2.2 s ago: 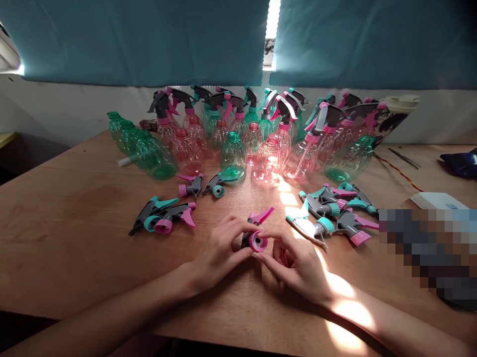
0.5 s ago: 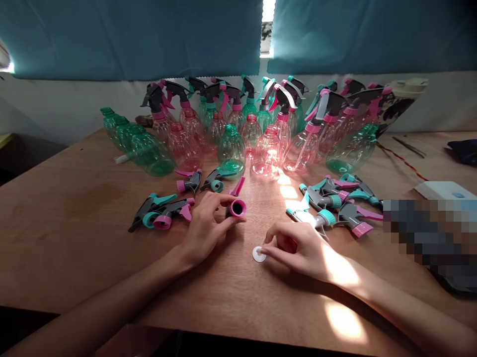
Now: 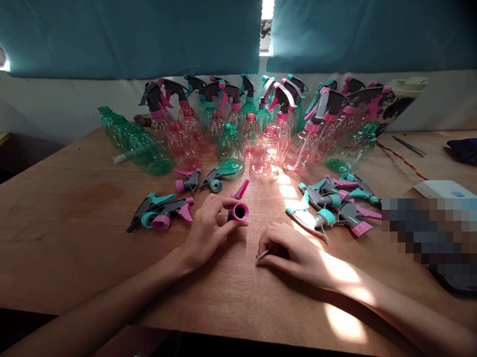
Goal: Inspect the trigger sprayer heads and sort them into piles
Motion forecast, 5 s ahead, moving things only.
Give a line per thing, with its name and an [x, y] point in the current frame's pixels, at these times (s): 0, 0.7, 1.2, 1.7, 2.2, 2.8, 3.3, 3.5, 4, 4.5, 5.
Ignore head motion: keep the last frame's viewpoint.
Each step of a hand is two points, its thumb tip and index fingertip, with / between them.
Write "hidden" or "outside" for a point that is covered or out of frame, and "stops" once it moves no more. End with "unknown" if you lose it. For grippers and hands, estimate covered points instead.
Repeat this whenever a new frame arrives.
pink and grey trigger sprayer head: [236, 207] [252, 227] [256, 232] [255, 233] [256, 234] [258, 235] [255, 234] [254, 233] [253, 229] [253, 222] [303, 189]
white round gasket: [262, 255] [268, 230] [262, 240] [261, 239] [261, 240] [263, 243] [262, 240] [261, 240] [260, 237] [257, 228] hidden
teal and grey trigger sprayer head: [310, 219] [310, 219] [310, 219] [310, 219] [310, 219] [310, 219] [310, 219] [310, 219] [310, 219] [312, 219] [346, 232]
left hand: [246, 218]/[242, 209] [258, 241]/[259, 229] [263, 251]/[266, 233] [261, 250]/[267, 234] [262, 250]/[268, 232] [265, 251]/[269, 236] [263, 249]/[270, 230] [262, 248]/[268, 232] [260, 245]/[265, 229] [258, 237]/[263, 221] [309, 204]/[311, 193]
right hand: [258, 259]/[263, 259] [268, 230]/[277, 232] [266, 235]/[276, 226] [276, 249]/[272, 238] [273, 248]/[271, 233] [268, 246]/[267, 222] [270, 244]/[266, 228] [268, 242]/[262, 227] [270, 242]/[265, 231] [295, 242]/[297, 224] [347, 248]/[342, 235]

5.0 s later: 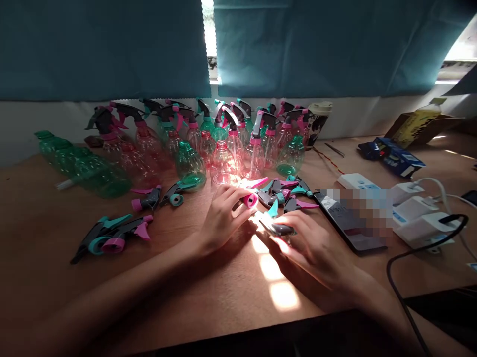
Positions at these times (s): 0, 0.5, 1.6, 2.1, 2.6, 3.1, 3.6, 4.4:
pink and grey trigger sprayer head: [247, 196] [277, 194] [264, 193] stops
teal and grey trigger sprayer head: [275, 226] [302, 176] [300, 192] [298, 200] stops
teal and grey trigger sprayer head: [95, 236] [95, 236] [95, 236] [83, 249] [94, 249] [134, 252] [211, 236] [208, 232]
white round gasket: hidden hidden hidden hidden hidden [143, 254] [216, 239] [215, 235]
left hand: [253, 208]/[254, 199] [283, 207]/[281, 183] [250, 223]/[246, 201] [87, 248]/[113, 239] [95, 264]/[112, 242] [140, 260]/[142, 243] [221, 247]/[224, 233] [215, 242]/[217, 229]
right hand: [279, 239]/[273, 229] [298, 177]/[303, 172] [274, 222]/[281, 197] [209, 236]/[211, 217] [226, 229]/[225, 215] [196, 253]/[197, 239] [218, 248]/[216, 239] [216, 252]/[216, 234]

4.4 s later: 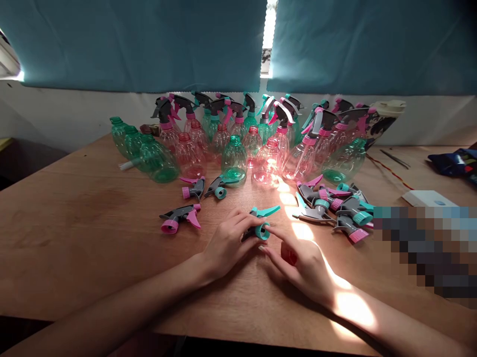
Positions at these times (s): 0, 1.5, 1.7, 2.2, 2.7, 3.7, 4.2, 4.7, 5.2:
teal and grey trigger sprayer head: [258, 227] [260, 228] [261, 229] [259, 225] [249, 211] [258, 224] [268, 239] stops
white round gasket: [265, 231] [266, 233] [268, 236] [268, 235] [267, 246] [285, 228] [274, 243] stops
left hand: [263, 239]/[268, 226] [266, 242]/[271, 227] [264, 243]/[270, 229] [261, 236]/[269, 224] [250, 221]/[253, 212] [260, 237]/[266, 224] [272, 251]/[275, 241] [270, 251]/[278, 235] [269, 251]/[281, 235]
right hand: [268, 249]/[265, 230] [270, 245]/[266, 235] [269, 242]/[267, 236] [273, 238]/[271, 241] [274, 247]/[277, 248] [281, 228]/[279, 240] [275, 244]/[268, 238] [287, 243]/[290, 224] [286, 254]/[281, 230]

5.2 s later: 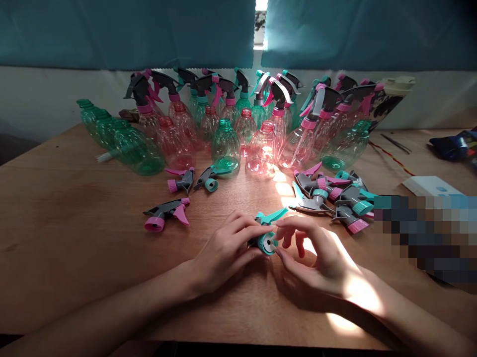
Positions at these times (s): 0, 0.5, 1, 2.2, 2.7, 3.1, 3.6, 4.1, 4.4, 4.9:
teal and grey trigger sprayer head: [263, 236] [262, 233] [264, 233] [259, 229] [261, 229] [276, 209] [328, 200] [324, 217] stops
white round gasket: [268, 243] [268, 241] [268, 240] [265, 235] [268, 235] [285, 217] hidden hidden hidden hidden
pink and grey trigger sprayer head: [166, 210] [166, 210] [166, 210] [166, 210] [166, 210] [166, 210] [166, 210] [168, 213] [163, 214] [201, 236]
left hand: [264, 249]/[276, 233] [266, 248]/[274, 232] [263, 246]/[277, 226] [262, 244]/[271, 224] [263, 243]/[274, 224] [282, 224]/[293, 208] [316, 209]/[325, 195] [165, 212]/[179, 201] [149, 231]/[167, 218] [205, 256]/[210, 242]
right hand: [282, 252]/[276, 227] [275, 249]/[273, 216] [279, 248]/[278, 217] unknown

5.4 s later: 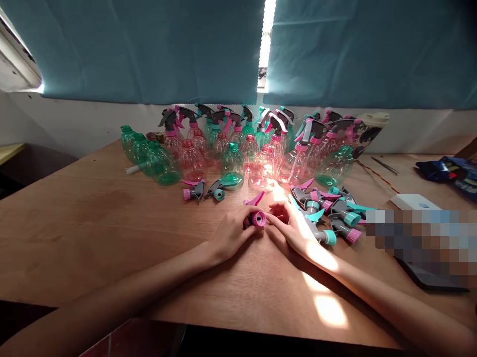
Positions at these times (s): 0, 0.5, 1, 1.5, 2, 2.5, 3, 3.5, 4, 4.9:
pink and grey trigger sprayer head: [254, 215] [258, 216] [257, 219] [259, 221] [263, 226] [256, 217] [249, 211] [250, 212] [257, 223] [264, 230]
white round gasket: [259, 219] [262, 220] [262, 221] [263, 223] [268, 229] [271, 229] [274, 234] [276, 233] [276, 229] [270, 234]
left hand: [261, 227]/[263, 216] [264, 228]/[266, 215] [263, 229]/[265, 217] [262, 232]/[266, 222] [268, 237]/[272, 228] [262, 228]/[265, 220] [254, 221]/[256, 211] [254, 222]/[257, 214] [263, 232]/[265, 223] [270, 243]/[275, 234]

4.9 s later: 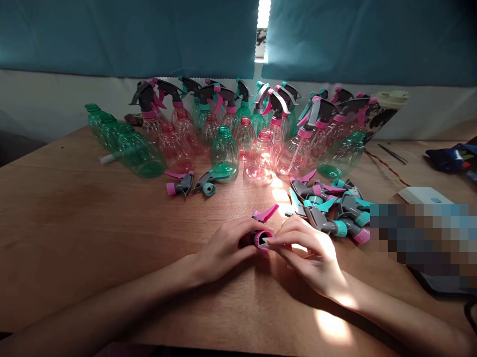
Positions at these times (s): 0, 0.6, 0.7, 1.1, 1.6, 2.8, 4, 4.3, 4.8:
pink and grey trigger sprayer head: [259, 233] [259, 232] [259, 232] [259, 231] [259, 233] [262, 234] [262, 222] [274, 177] [322, 189]
white round gasket: [265, 241] [266, 240] [266, 241] [265, 241] [264, 239] hidden [266, 227] [279, 183] hidden
left hand: [265, 249]/[271, 238] [263, 247]/[270, 235] [263, 247]/[270, 234] [262, 246]/[269, 235] [263, 248]/[272, 235] [266, 249]/[277, 237] [262, 232]/[265, 219] [278, 194]/[285, 177] [322, 201]/[332, 193]
right hand: [274, 247]/[266, 246] [280, 249]/[280, 235] [279, 257]/[278, 241] [283, 249]/[289, 237] [277, 248]/[278, 231] [272, 246]/[271, 219] [277, 238]/[281, 223] [270, 245]/[269, 241] [268, 243]/[266, 241]

